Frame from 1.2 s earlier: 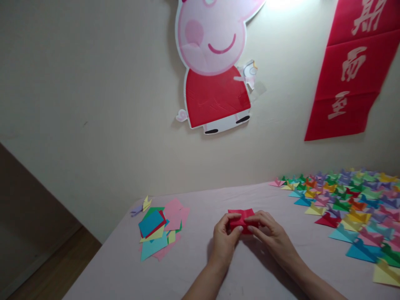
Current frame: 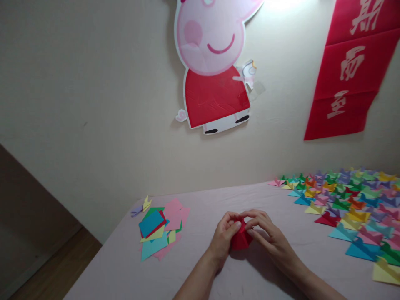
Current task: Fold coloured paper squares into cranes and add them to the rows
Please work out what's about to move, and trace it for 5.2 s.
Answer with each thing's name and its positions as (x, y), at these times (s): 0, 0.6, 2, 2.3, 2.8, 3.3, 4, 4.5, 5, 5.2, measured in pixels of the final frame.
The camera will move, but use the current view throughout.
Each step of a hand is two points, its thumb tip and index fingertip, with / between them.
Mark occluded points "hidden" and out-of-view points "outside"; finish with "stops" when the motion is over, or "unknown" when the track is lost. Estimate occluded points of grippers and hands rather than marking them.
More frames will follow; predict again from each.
red paper square: (241, 234) (246, 229) (246, 219) (247, 221) (249, 222) (248, 231) (243, 224) (248, 229) (245, 251) (248, 250)
left hand: (242, 222)/(241, 220) (243, 223)/(243, 227) (242, 224)/(245, 229) (241, 224)/(246, 229) (244, 227)/(248, 231) (243, 225)/(245, 230) (247, 228)/(246, 229) (250, 230)/(251, 237) (240, 255)/(243, 248) (249, 273)/(249, 249)
right hand: (248, 228)/(245, 233) (249, 223)/(247, 222) (252, 226)/(244, 219) (248, 229)/(244, 223) (248, 226)/(249, 227) (248, 224)/(250, 230) (249, 223)/(250, 228) (250, 221)/(251, 228) (244, 238)/(246, 243) (246, 236)/(245, 239)

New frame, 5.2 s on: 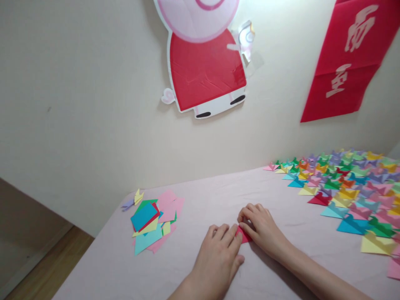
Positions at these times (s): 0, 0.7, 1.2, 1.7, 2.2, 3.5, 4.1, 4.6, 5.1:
red paper square: (244, 235) (242, 234) (240, 234) (239, 235) (239, 234) (241, 234) (236, 234) stops
left hand: (246, 257)/(245, 234) (246, 273)/(242, 238) (245, 272)/(242, 246) (247, 268)/(243, 245) (246, 266)/(245, 243) (247, 269)/(242, 249) (242, 260)/(242, 238) (237, 247)/(236, 238) (231, 240)/(236, 242)
right hand: (242, 222)/(240, 225) (250, 236)/(247, 243) (240, 227)/(246, 234) (240, 228)/(244, 233) (240, 228)/(245, 233) (248, 226)/(240, 224) (241, 230)/(236, 233) (239, 235)/(234, 238) (241, 236)/(235, 237)

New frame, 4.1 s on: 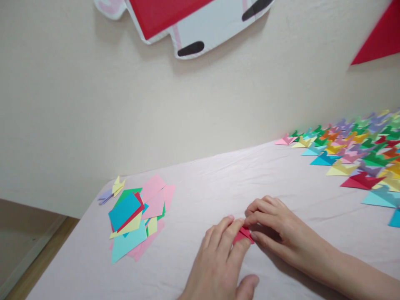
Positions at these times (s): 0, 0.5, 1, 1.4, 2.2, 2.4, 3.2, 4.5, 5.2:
left hand: (255, 273)/(253, 242) (247, 255)/(245, 242) (238, 246)/(245, 248) (242, 254)/(243, 247) (242, 249)/(241, 254) (241, 249)/(240, 251) (231, 236)/(235, 242) (228, 242)/(237, 235) (230, 245)/(236, 236)
right hand: (251, 230)/(244, 234) (249, 237)/(242, 241) (250, 237)/(244, 241) (248, 237)/(244, 242) (248, 238)/(246, 242) (248, 235)/(247, 243) (248, 230)/(249, 239) (251, 229)/(245, 240) (249, 234)/(238, 234)

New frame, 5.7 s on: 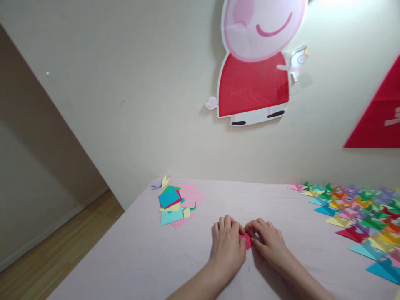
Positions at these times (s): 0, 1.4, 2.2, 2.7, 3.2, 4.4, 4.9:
red paper square: (246, 241) (246, 231) (259, 252) stops
left hand: (241, 240)/(243, 236) (247, 237)/(248, 233) (250, 267)/(263, 259) (249, 270)/(262, 261) (250, 274)/(258, 271) (256, 275)/(261, 264) (259, 277)/(261, 261)
right hand: (255, 239)/(246, 236) (252, 229)/(253, 236) (271, 259)/(264, 258) (265, 258)/(264, 265) (262, 251)/(267, 259) (261, 248)/(267, 257) (266, 250)/(262, 249)

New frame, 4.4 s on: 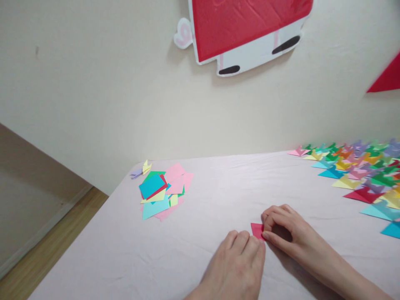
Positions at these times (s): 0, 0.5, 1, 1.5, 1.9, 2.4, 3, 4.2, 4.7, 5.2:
red paper square: (258, 232) (260, 232) (261, 232) (264, 232) (262, 236) (261, 243) (259, 247) (255, 240) stops
left hand: (259, 260)/(263, 245) (262, 262)/(264, 243) (262, 260)/(260, 243) (262, 265)/(272, 242) (280, 269)/(265, 238) (264, 265)/(269, 246) (263, 259)/(261, 244) (252, 244)/(254, 250) (246, 241)/(250, 244) (246, 239)/(250, 243)
right hand: (263, 229)/(270, 238) (268, 229)/(264, 229) (275, 236)/(263, 229) (271, 233)/(260, 223) (273, 225)/(266, 223) (269, 242)/(261, 240) (265, 240)/(263, 246) (261, 239)/(265, 248) (260, 235)/(263, 246) (263, 236)/(264, 244)

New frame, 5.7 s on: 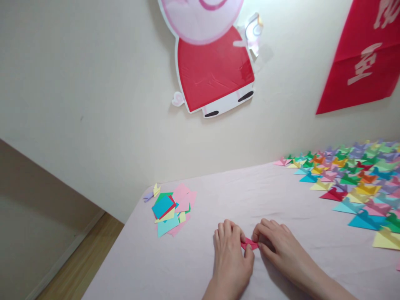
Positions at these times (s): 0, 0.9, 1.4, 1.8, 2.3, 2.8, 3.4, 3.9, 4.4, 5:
red paper square: (249, 244) (249, 244) (250, 244) (248, 245) (250, 245) (248, 243) (249, 245) (249, 235) (240, 227) (247, 229)
left hand: (242, 246)/(246, 243) (240, 248)/(247, 244) (243, 246)/(248, 246) (243, 247)/(247, 244) (240, 253)/(249, 243) (242, 253)/(249, 244) (242, 253)/(249, 243) (244, 233)/(248, 237) (234, 224)/(237, 230) (246, 233)/(247, 232)
right hand: (263, 243)/(256, 244) (252, 243)/(251, 244) (251, 244)/(250, 247) (253, 244)/(251, 246) (263, 241)/(254, 244) (260, 244)/(253, 244) (260, 244)/(253, 243) (250, 234)/(252, 239) (256, 226)/(254, 230) (254, 227)/(255, 235)

